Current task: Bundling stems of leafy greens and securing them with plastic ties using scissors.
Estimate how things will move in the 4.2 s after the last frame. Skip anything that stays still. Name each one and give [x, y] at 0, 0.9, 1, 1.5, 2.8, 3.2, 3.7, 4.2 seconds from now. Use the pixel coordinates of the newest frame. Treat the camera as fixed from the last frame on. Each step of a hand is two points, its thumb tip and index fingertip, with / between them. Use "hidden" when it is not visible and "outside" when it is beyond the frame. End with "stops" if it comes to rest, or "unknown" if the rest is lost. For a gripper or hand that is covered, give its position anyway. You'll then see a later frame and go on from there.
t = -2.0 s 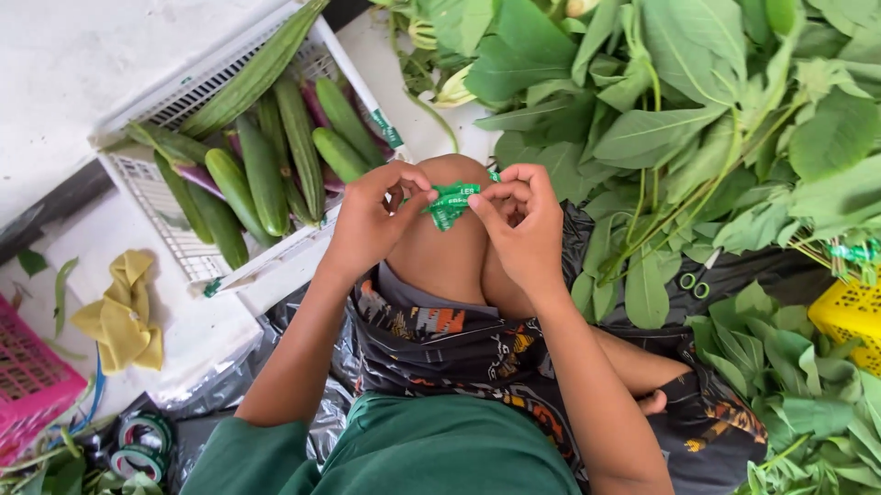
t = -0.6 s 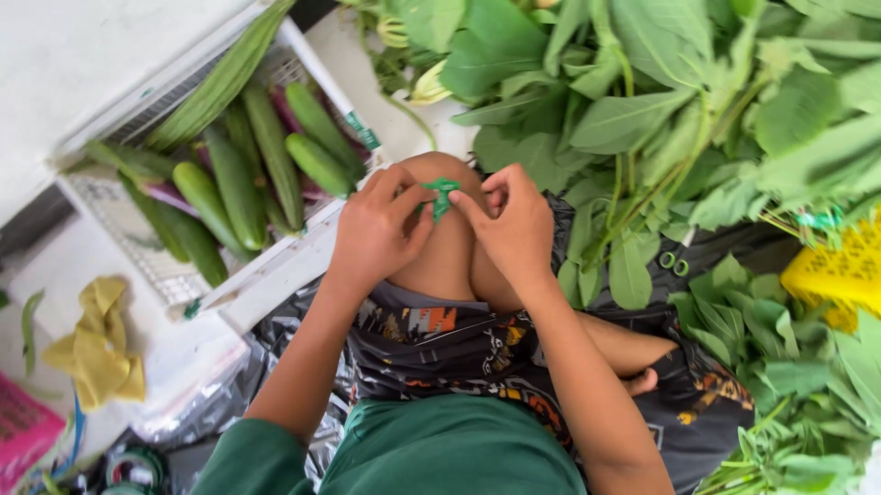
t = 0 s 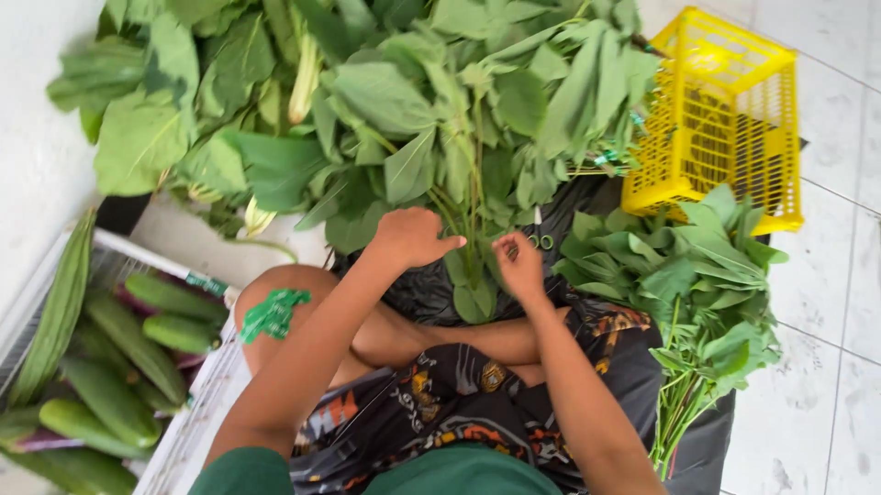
loose bunch of cassava leaves: [429, 131] [454, 117] [454, 127] [482, 124] [755, 315] [717, 327] [729, 302] [729, 302]
left hand: [460, 238]/[430, 237] [500, 213]/[478, 224] [501, 211]/[482, 206] [547, 226]/[539, 195] [760, 398]/[763, 366] [731, 382]/[716, 376] [682, 374]/[672, 349] [492, 265]/[491, 239]
right hand: [496, 245]/[499, 246] [483, 243]/[489, 245] [492, 241]/[500, 248] [556, 251]/[565, 258] [740, 414]/[769, 420] [692, 444]/[730, 443] [717, 300]/[726, 294] [526, 256]/[524, 245]

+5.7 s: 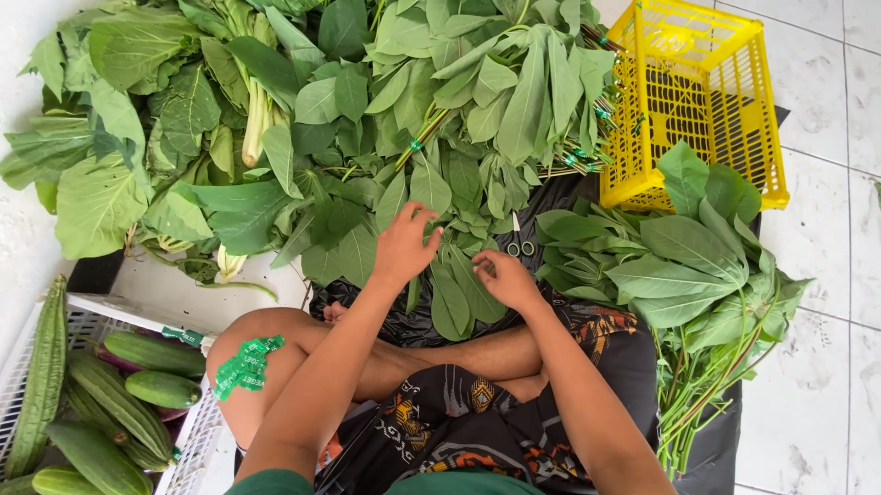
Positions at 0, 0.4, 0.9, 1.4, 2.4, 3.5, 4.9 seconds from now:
thin bundle of cassava leaves: [502, 89] [502, 89] [507, 104] [510, 133] [403, 133] [390, 133] [403, 134]
small scissors: [519, 241] [519, 241] [519, 241] [519, 241] [519, 241] [521, 258] [475, 299]
small green tape tie: [416, 146] [416, 146] [423, 158] hidden hidden [431, 236] [454, 246]
left hand: [436, 231]/[433, 219] [418, 199]/[415, 198] [404, 187]/[403, 191] [441, 191]/[442, 182] [447, 214]/[442, 198] [430, 207]/[427, 180] [457, 229]/[453, 218]
right hand: [481, 272]/[474, 264] [444, 211]/[450, 190] [413, 157]/[436, 154] [427, 238]/[439, 202] [515, 271]/[525, 270] [512, 271]/[523, 268] [476, 308]/[475, 296]

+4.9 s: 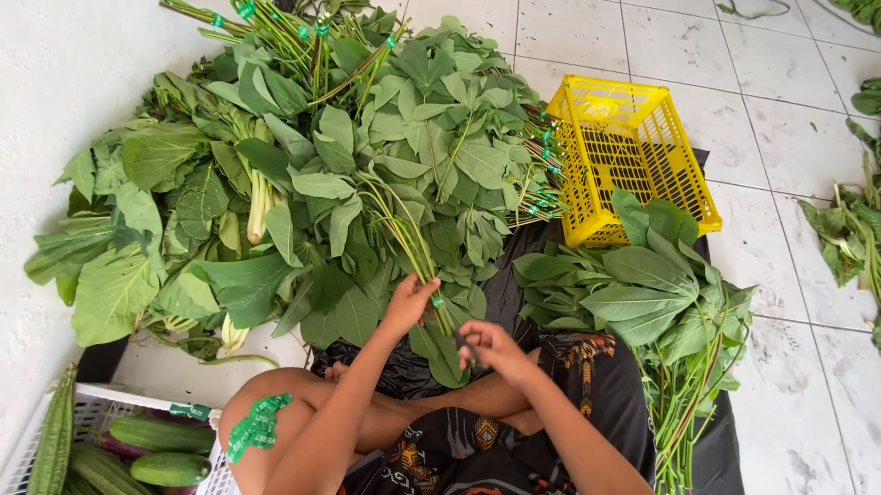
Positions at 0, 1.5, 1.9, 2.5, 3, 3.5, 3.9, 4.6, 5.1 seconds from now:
thin bundle of cassava leaves: [379, 213] [372, 218] [372, 219] [373, 217] [376, 217] [371, 220] [369, 218] [378, 231] [378, 233]
small scissors: [463, 344] [463, 335] [464, 334] [461, 328] [460, 330] [456, 327] [475, 322] [488, 293] [488, 293]
left hand: [435, 282]/[431, 275] [422, 268]/[429, 276] [426, 275]/[428, 274] [427, 267]/[417, 266] [431, 273]/[416, 270] [420, 277]/[415, 272] [431, 290]/[407, 277] [436, 308]/[431, 284] [440, 307]/[440, 301]
right hand: [461, 346]/[459, 337] [470, 329]/[461, 332] [469, 331]/[462, 331] [465, 332]/[460, 330] [455, 334]/[454, 327] [453, 338]/[455, 329] [469, 321]/[475, 325] [463, 309]/[458, 304] [452, 314]/[454, 312]

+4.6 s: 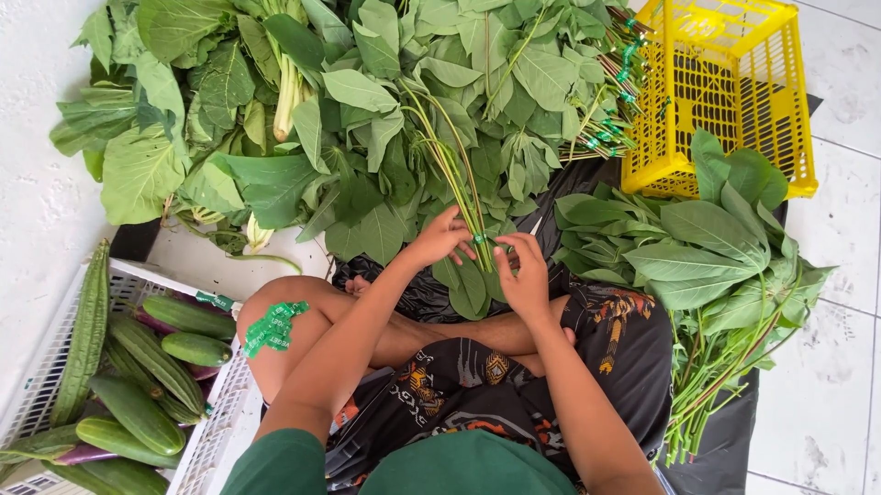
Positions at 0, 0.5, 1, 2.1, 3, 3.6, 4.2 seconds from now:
left hand: [469, 237]/[468, 209] [474, 237]/[474, 229] [472, 239]/[473, 231] [472, 241]/[474, 227] [468, 242]/[471, 236] stops
right hand: [499, 247]/[496, 240] [487, 249]/[489, 246] [487, 252]/[488, 248] [492, 251]/[485, 241] [500, 254]/[496, 242] [490, 250]/[498, 243] [485, 258]/[480, 262]

